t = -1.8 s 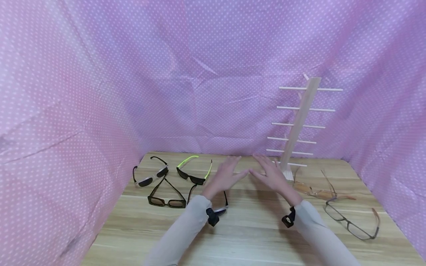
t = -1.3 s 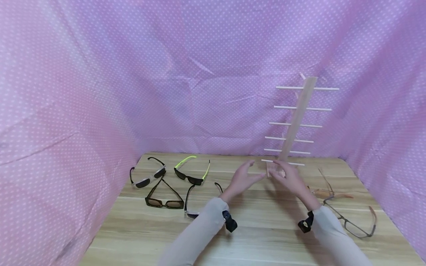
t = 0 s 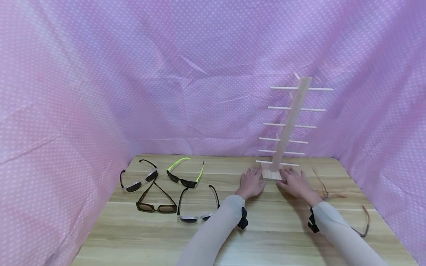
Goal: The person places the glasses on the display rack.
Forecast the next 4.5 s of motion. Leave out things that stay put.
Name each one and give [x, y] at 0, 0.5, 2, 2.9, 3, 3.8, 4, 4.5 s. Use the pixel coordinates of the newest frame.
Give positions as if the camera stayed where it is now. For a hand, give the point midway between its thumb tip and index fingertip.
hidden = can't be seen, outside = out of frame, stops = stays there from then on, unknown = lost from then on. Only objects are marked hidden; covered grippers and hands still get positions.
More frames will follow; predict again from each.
wooden glasses display rack: [289, 127] [288, 127] [259, 131] [242, 131] stops
left hand: [264, 176] [265, 177] [237, 187] [227, 186] stops
right hand: [278, 177] [279, 177] [257, 183] [244, 185] [244, 185] [244, 185] [244, 185] [242, 180]

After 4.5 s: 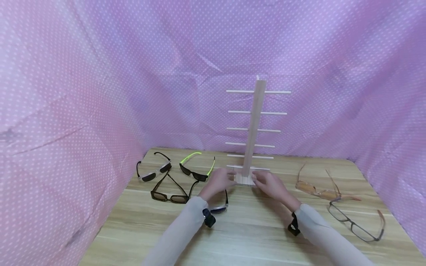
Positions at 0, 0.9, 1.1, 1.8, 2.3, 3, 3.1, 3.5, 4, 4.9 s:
left hand: [236, 179] [200, 186] [194, 189] [191, 198] [189, 205] [191, 208] [191, 208] [194, 208] [195, 210] [195, 205]
right hand: [252, 177] [234, 185] [230, 188] [224, 196] [224, 201] [225, 203] [226, 203] [228, 204] [229, 207] [233, 203]

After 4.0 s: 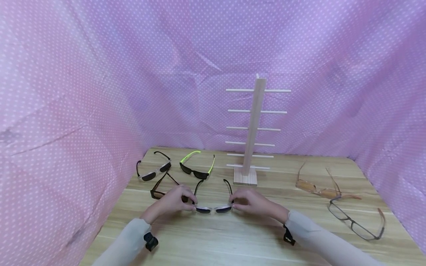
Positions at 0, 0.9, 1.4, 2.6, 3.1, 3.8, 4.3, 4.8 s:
clear-framed sunglasses with black arms: [214, 209] [215, 204] [216, 196] [237, 191] [246, 191] [246, 186] [247, 181] [247, 176]
left hand: [195, 210] [195, 205] [196, 196] [216, 190] [225, 189] [228, 184] [230, 180] [231, 172]
right hand: [229, 207] [233, 202] [235, 195] [258, 189] [267, 190] [266, 186] [265, 179] [264, 174]

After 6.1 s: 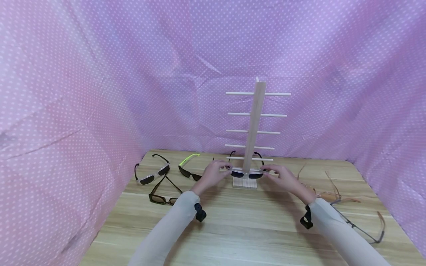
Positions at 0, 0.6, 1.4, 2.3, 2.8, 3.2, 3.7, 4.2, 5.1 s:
left hand: [231, 170] [231, 170] [231, 168] [231, 168] [231, 167] [230, 166] [227, 169] [223, 171] [215, 172]
right hand: [263, 172] [263, 172] [262, 170] [262, 169] [262, 169] [263, 169] [265, 170] [267, 170] [252, 172]

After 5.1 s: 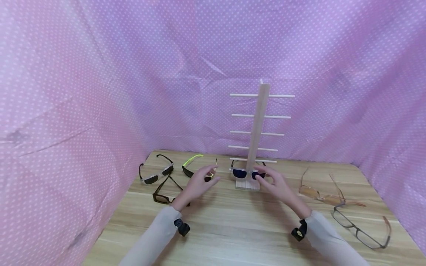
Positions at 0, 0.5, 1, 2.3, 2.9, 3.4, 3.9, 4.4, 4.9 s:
left hand: [218, 173] [207, 172] [193, 168] [181, 166] [182, 165] [183, 169] [184, 174] [182, 176] [179, 176]
right hand: [255, 174] [241, 176] [228, 179] [210, 174] [209, 175] [209, 178] [210, 180] [210, 181] [208, 183]

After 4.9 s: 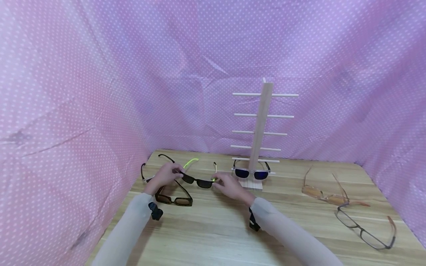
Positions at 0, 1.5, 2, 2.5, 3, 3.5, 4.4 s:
black sunglasses with neon green arms: [196, 180] [211, 190] [221, 195] [236, 197] [248, 199] [251, 193] [253, 175]
left hand: [180, 176] [193, 187] [203, 192] [217, 195] [226, 197] [230, 190] [234, 172]
right hand: [210, 183] [228, 191] [240, 196] [256, 197] [269, 198] [272, 192] [273, 175]

